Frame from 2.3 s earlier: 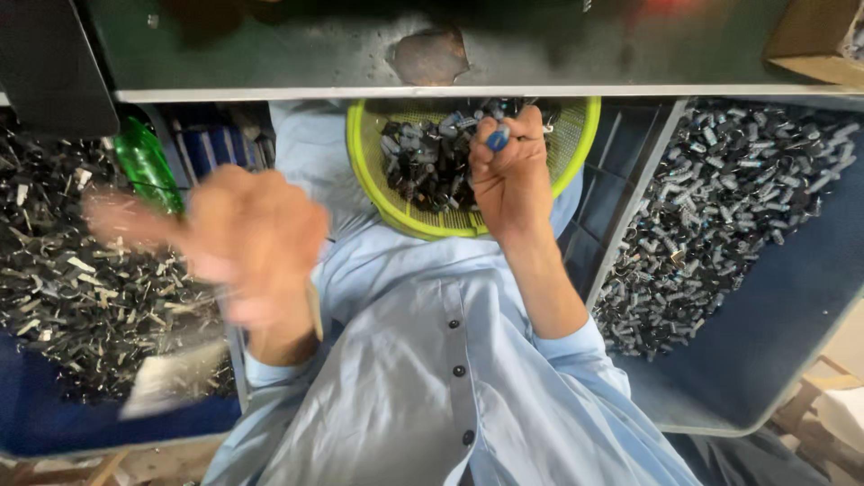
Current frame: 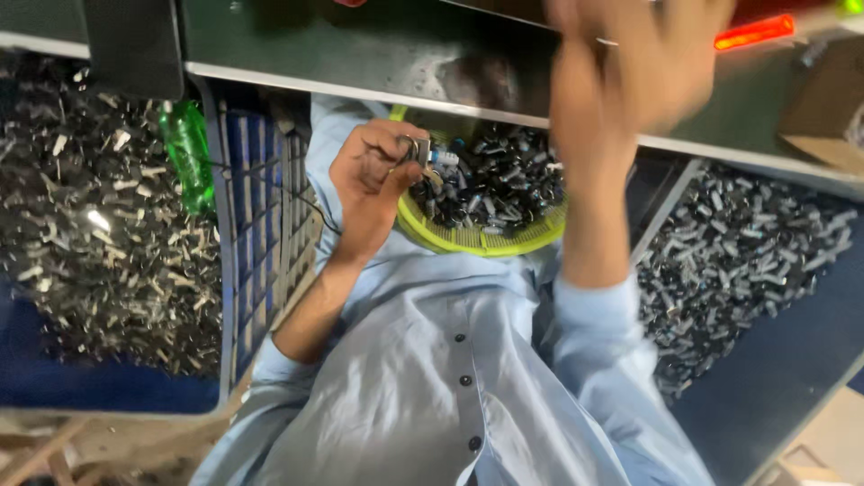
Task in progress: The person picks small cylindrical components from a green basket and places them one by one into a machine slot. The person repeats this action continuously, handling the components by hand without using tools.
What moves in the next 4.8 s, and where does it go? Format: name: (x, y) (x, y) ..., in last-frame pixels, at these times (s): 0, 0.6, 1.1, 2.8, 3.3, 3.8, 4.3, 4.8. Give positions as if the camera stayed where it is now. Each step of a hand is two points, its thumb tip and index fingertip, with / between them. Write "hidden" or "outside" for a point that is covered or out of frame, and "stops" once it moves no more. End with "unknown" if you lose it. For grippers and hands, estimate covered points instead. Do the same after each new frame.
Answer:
grey and blue cylindrical component: (443, 158) (476, 170) (485, 175) hidden hidden hidden hidden hidden
grey and blue cylindrical component: hidden hidden hidden hidden hidden (434, 156) (446, 167) (452, 175)
left hand: (417, 165)/(397, 150) (447, 175)/(444, 160) (141, 193)/(126, 250) (455, 151)/(457, 128) (451, 177)/(464, 154) (405, 152)/(416, 126) (427, 172)/(428, 156) (422, 198)/(437, 187)
right hand: (573, 70)/(590, 56) (481, 171)/(482, 153) (499, 165)/(497, 165) unknown

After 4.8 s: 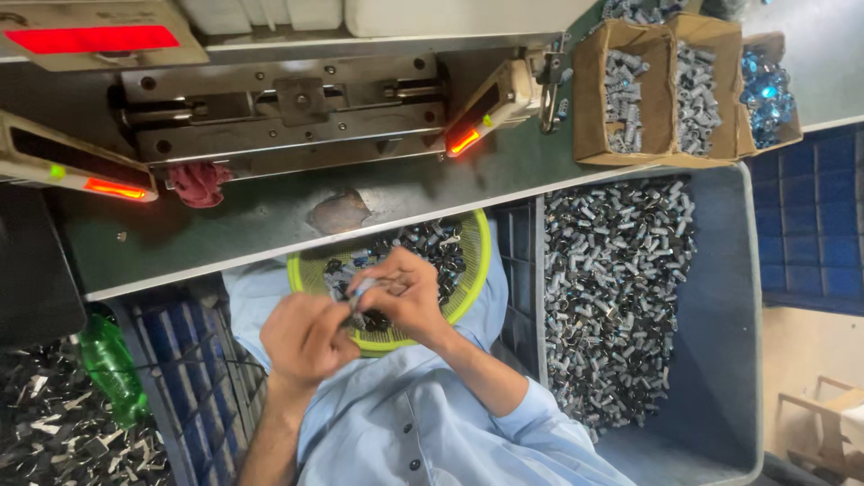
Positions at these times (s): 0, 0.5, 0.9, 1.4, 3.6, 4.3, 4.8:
grey and blue cylindrical component: (363, 288) (301, 83) (291, 90) (298, 99) hidden hidden hidden
grey and blue cylindrical component: hidden hidden hidden hidden (334, 277) (374, 266) (368, 155)
left hand: (336, 320)/(341, 307) (338, 305)/(333, 295) (325, 289)/(347, 305) (346, 296)/(333, 284) (347, 286)/(340, 270) (350, 287)/(352, 275) (347, 306)/(346, 293)
right hand: (363, 290)/(375, 270) (332, 94)/(315, 81) (332, 120)/(299, 85) (367, 296)/(349, 283) unknown

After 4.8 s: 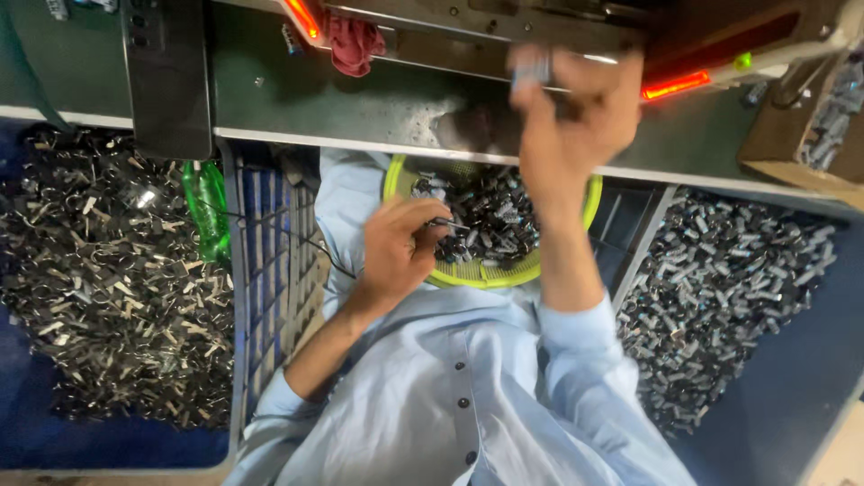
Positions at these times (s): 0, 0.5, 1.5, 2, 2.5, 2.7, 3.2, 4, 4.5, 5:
grey and blue cylindrical component: hidden hidden hidden hidden hidden hidden (485, 212) (501, 179) outside outside
left hand: (439, 226)/(445, 213) (420, 245)/(434, 249) (359, 191)/(352, 181) (457, 239)/(454, 217) (509, 156)/(525, 137) (477, 189)/(489, 173) (485, 217)/(488, 191) (431, 222)/(440, 215) (398, 217)/(413, 231) (409, 213)/(404, 197)
right hand: (525, 84)/(562, 76) (536, 39)/(533, 17) (468, 201)/(482, 192) unknown

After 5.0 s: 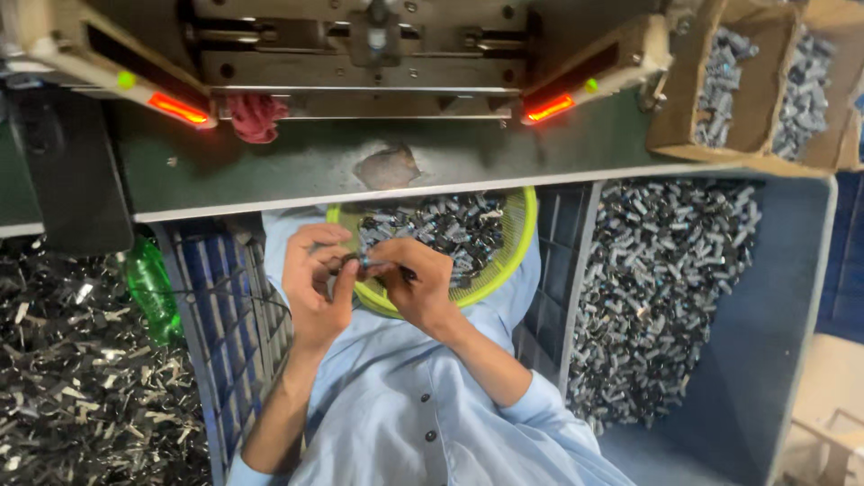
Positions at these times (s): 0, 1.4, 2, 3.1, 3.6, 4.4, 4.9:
grey and blue cylindrical component: hidden hidden hidden hidden (382, 238) (385, 246) (435, 164)
left hand: (351, 257)/(342, 243) (383, 271)/(383, 269) (447, 197)/(463, 185) (396, 255)/(396, 246) (372, 252)/(372, 256) (365, 261)/(358, 258) (64, 357)/(108, 345)

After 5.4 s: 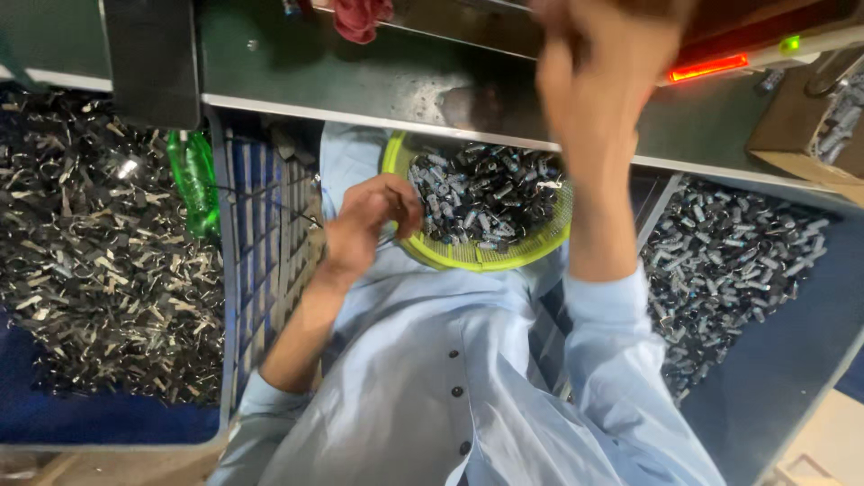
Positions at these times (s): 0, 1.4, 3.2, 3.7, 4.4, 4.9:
grey and blue cylindrical component: hidden hidden (442, 82) (461, 124) (487, 185) (535, 187)
left hand: (374, 198)/(409, 206) (438, 201)/(434, 193) (426, 80)/(410, 81) (472, 147)/(464, 136) (469, 185)/(462, 173) (349, 261)/(360, 244)
right hand: (575, 42)/(564, 35) (462, 200)/(479, 188) unknown

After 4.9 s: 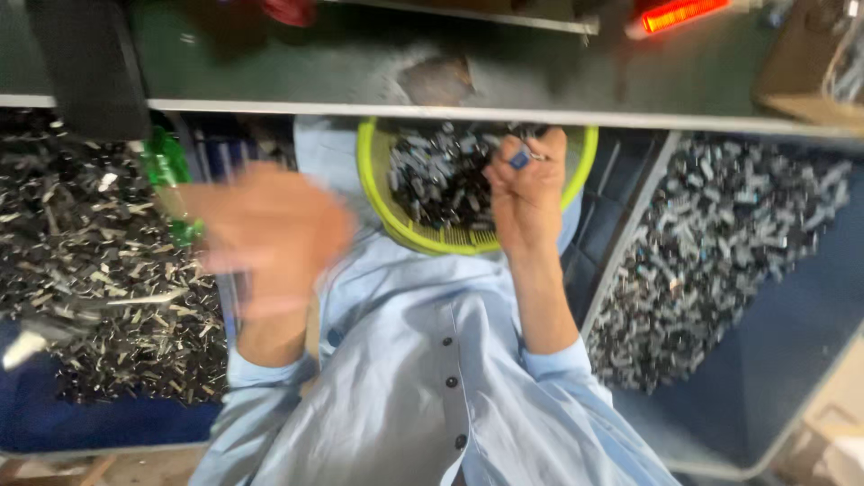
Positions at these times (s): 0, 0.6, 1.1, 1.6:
grey and blue cylindrical component: hidden hidden (485, 168) (454, 169)
left hand: (309, 266)/(317, 246) (473, 150)/(479, 123) (477, 170)/(486, 155) (448, 185)/(451, 162)
right hand: (517, 162)/(539, 151) (525, 157)/(547, 139) outside outside

